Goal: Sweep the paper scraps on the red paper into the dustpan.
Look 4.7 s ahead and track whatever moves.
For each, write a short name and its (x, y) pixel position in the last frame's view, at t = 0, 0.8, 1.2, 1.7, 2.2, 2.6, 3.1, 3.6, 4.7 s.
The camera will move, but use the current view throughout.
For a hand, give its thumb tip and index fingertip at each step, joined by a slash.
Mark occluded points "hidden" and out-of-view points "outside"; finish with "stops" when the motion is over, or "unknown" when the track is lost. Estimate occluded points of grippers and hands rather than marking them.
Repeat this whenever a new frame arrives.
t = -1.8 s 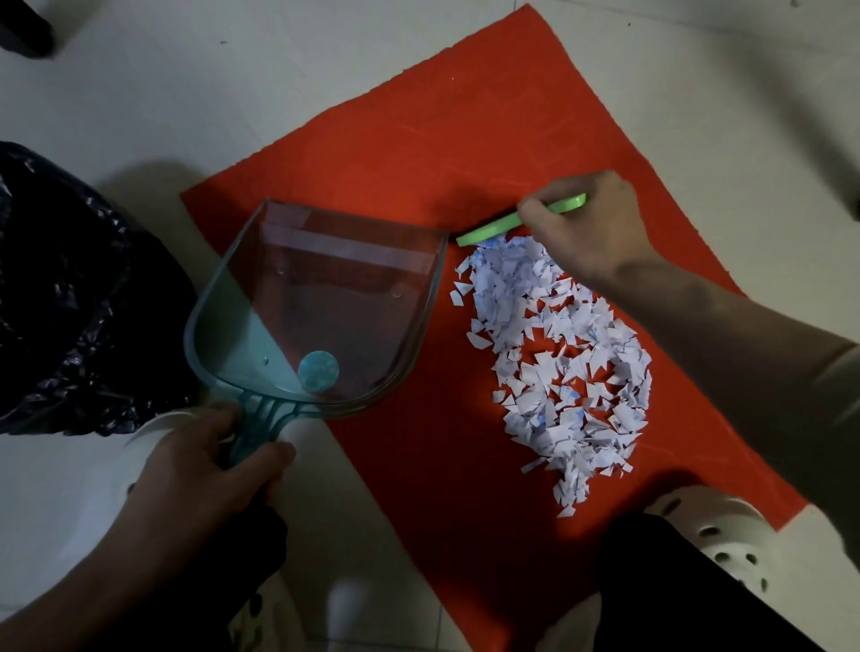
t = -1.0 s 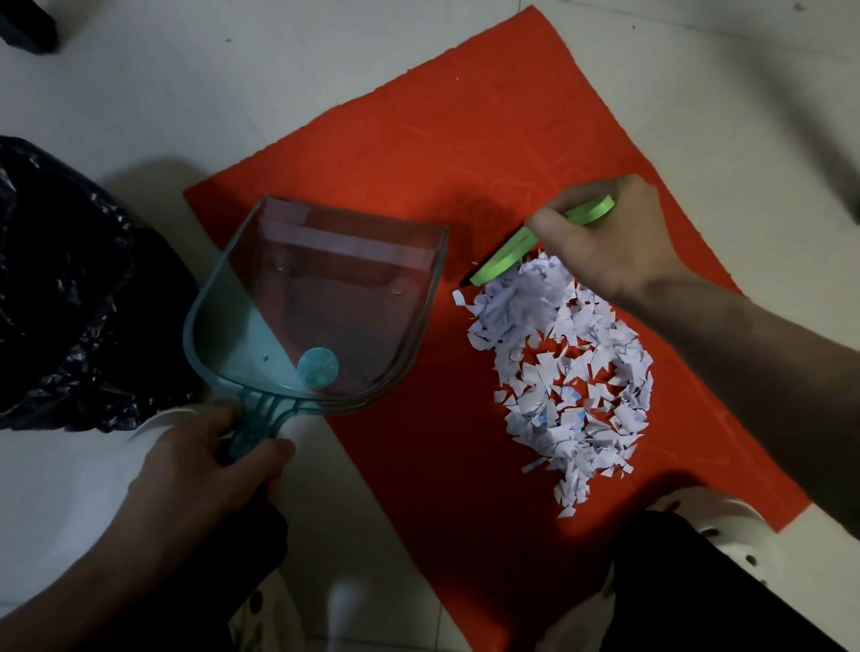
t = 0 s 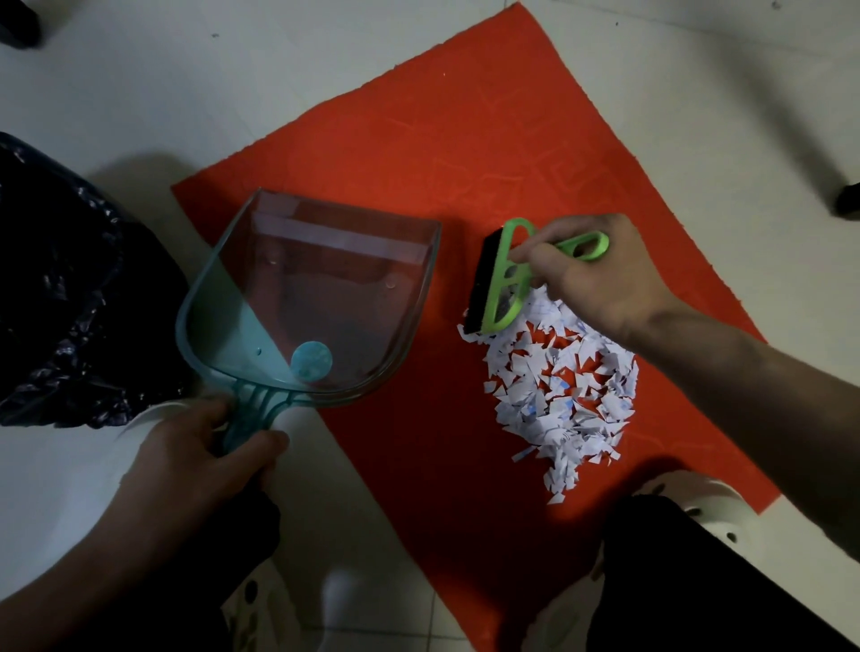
translucent teal dustpan: (310, 298) (350, 289) (387, 284) (386, 300) (377, 301) (373, 300) (367, 300) (358, 297) (350, 296)
small green hand brush: (519, 269) (651, 249) (586, 223) (623, 252) (571, 258) (547, 232) (540, 232) (546, 234) (553, 251)
pile of white paper scraps: (554, 376) (570, 363) (566, 359) (569, 371) (567, 375) stops
left hand: (291, 429)/(266, 448) (299, 433)/(282, 432) (340, 417)/(321, 433) (344, 423)/(335, 442) (341, 425)/(319, 454) (337, 423)/(321, 446) (336, 422)/(318, 442) (329, 422)/(311, 436) (319, 418)/(301, 429)
right hand: (530, 249)/(514, 262) (685, 222)/(661, 249) (600, 196)/(606, 235) (647, 226)/(639, 259) (588, 232)/(587, 260) (550, 211)/(538, 222) (542, 210)/(530, 224) (555, 217)/(543, 227) (564, 225)/(566, 247)

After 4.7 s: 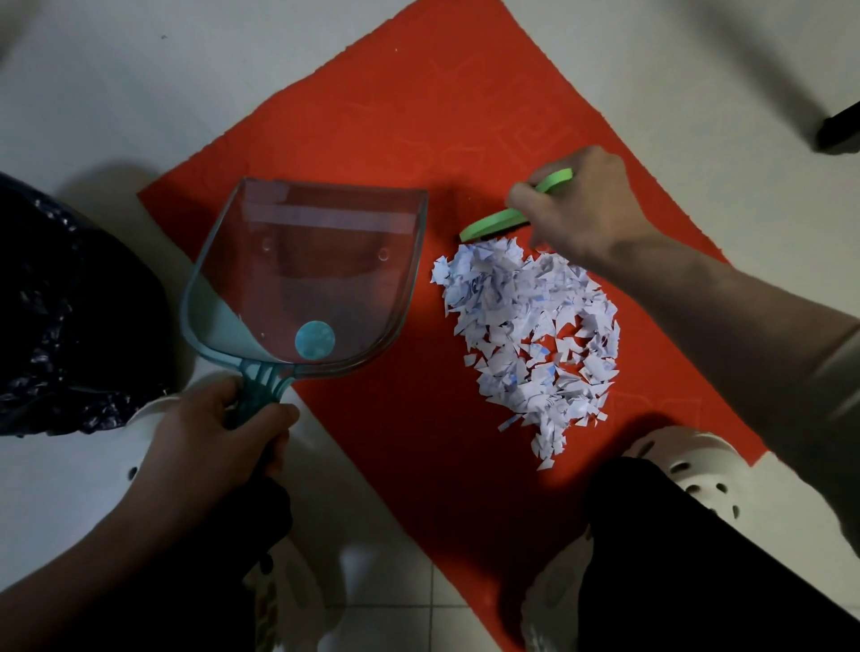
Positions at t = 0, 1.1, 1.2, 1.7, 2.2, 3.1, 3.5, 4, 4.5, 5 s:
translucent teal dustpan: (310, 280) (313, 284) (315, 284) (331, 287) (349, 291) (369, 302) (367, 302) stops
small green hand brush: (512, 215) (521, 260) (558, 247) (634, 245) (658, 297) (656, 363) (665, 368) (640, 384) (661, 375) (569, 451)
left hand: (290, 402)/(274, 414) (293, 407)/(279, 425) (295, 408)/(280, 426) (301, 415)/(286, 430) (311, 421)/(289, 446) (323, 435)/(308, 437) (316, 437)/(305, 438) (315, 440)/(302, 446) (313, 437)/(309, 435) (315, 444)/(302, 431)
right hand: (518, 187)/(527, 210) (533, 239)/(518, 253) (573, 212)/(554, 237) (637, 194)/(635, 246) (672, 237)/(650, 284) (646, 350)/(631, 362) (673, 354)/(652, 360) (645, 371)/(633, 379) (671, 374)/(666, 350) (598, 462)/(567, 455)

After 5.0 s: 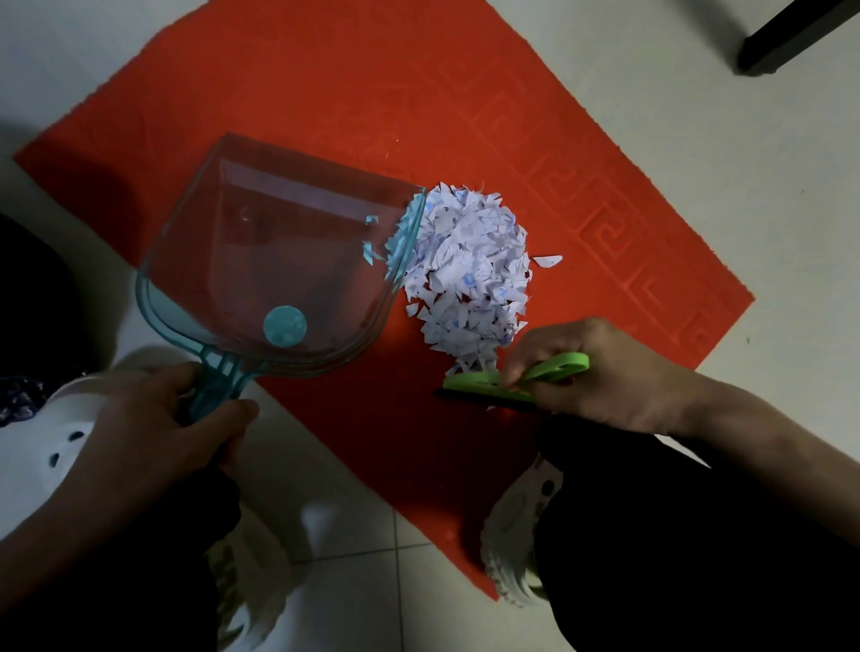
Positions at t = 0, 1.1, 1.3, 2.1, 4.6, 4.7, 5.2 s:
translucent teal dustpan: (282, 258) (276, 258) (276, 257) (261, 252) (330, 381) (333, 378) (344, 372)
small green hand brush: (505, 383) (490, 376) (492, 341) (451, 350) (527, 298) (521, 293) (501, 306)
pile of white paper scraps: (464, 272) (464, 264) (462, 261) (456, 255) (452, 267) (446, 268) (445, 269)
left hand: (245, 405)/(234, 395) (238, 403)/(223, 399) (235, 404)/(222, 397) (233, 396)/(215, 405) (236, 489)/(225, 440) (243, 505)/(232, 456) (270, 484)/(251, 473)
right hand: (533, 391)/(503, 387) (518, 384)/(482, 379) (516, 346)/(485, 341) (475, 355)/(442, 347) (528, 289)/(517, 285) (526, 285)/(512, 280) (502, 302)/(489, 298)

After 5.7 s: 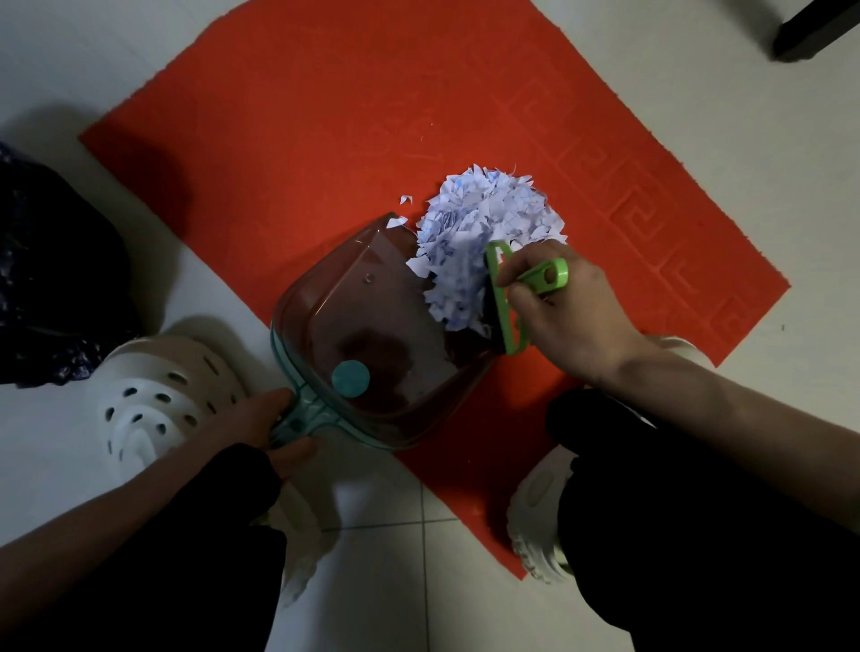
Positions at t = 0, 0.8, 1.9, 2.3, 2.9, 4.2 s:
translucent teal dustpan: (384, 336) (385, 335) (386, 331) (385, 332) (385, 331) (370, 319)
small green hand brush: (515, 292) (579, 271) (549, 251) (560, 269) (547, 280) (535, 330)
pile of white paper scraps: (478, 242) (446, 257) (445, 257) (445, 258) (444, 257) (435, 254)
left hand: (316, 430)/(295, 427) (315, 430)/(303, 414) (320, 427)/(302, 422) (320, 427)/(300, 427) (318, 425)/(302, 408) (308, 417)/(289, 408)
right hand: (516, 290)/(500, 284) (592, 257)/(569, 250) (561, 242)/(540, 235) (559, 261)/(547, 257) (555, 274)/(536, 270) (547, 337)/(541, 342)

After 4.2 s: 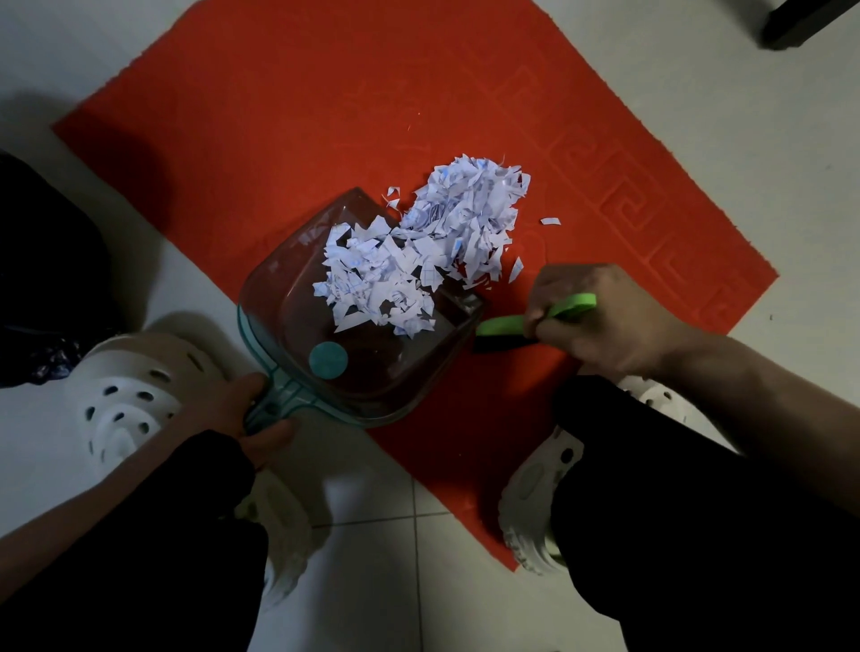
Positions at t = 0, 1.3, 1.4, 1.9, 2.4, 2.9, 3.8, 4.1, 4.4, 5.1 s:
small green hand brush: (524, 323) (617, 227) (611, 224) (589, 261) (566, 272) (570, 249) (487, 274) (573, 211) (560, 179) (511, 206)
right hand: (536, 330)/(530, 334) (623, 231)/(607, 224) (614, 232)/(597, 223) (592, 247)/(573, 246) (568, 265)/(553, 259) (577, 242)/(558, 239) (499, 272)/(478, 266) (589, 195)/(560, 197) (572, 175)/(549, 166) (532, 192)/(502, 195)

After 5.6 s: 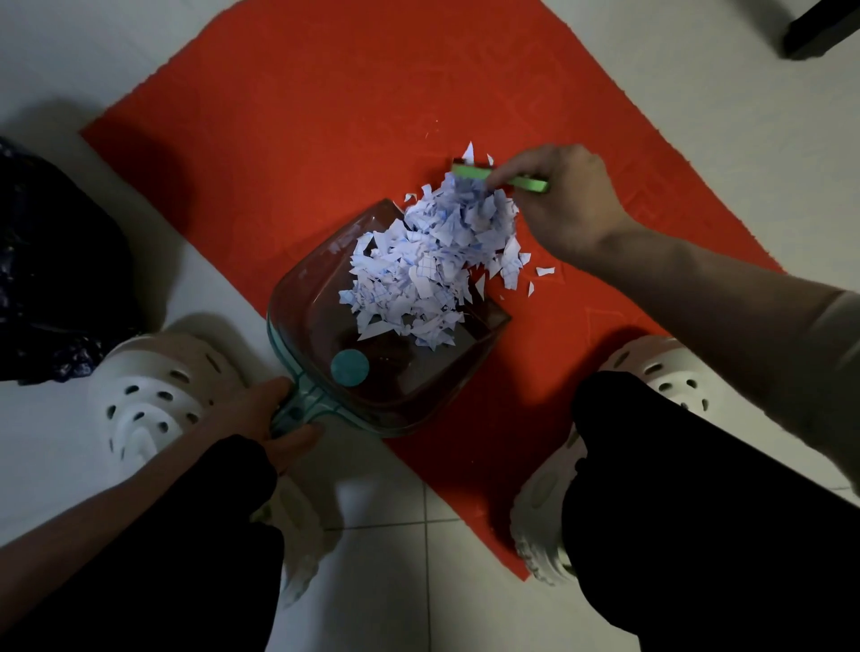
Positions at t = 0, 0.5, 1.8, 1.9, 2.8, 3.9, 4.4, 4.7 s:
small green hand brush: (497, 177) (441, 188) (447, 190) (455, 209) (564, 223) (527, 247) (509, 183) (522, 167)
pile of white paper scraps: (433, 261) (428, 269) (431, 277) (429, 280) (432, 273) (404, 280) stops
right hand: (530, 190)/(486, 186) (479, 193)/(438, 191) (483, 199)/(447, 198) (490, 214)/(451, 213) (579, 199)/(557, 203) (539, 217)/(516, 229) (526, 184)/(503, 181) (541, 165)/(513, 161)

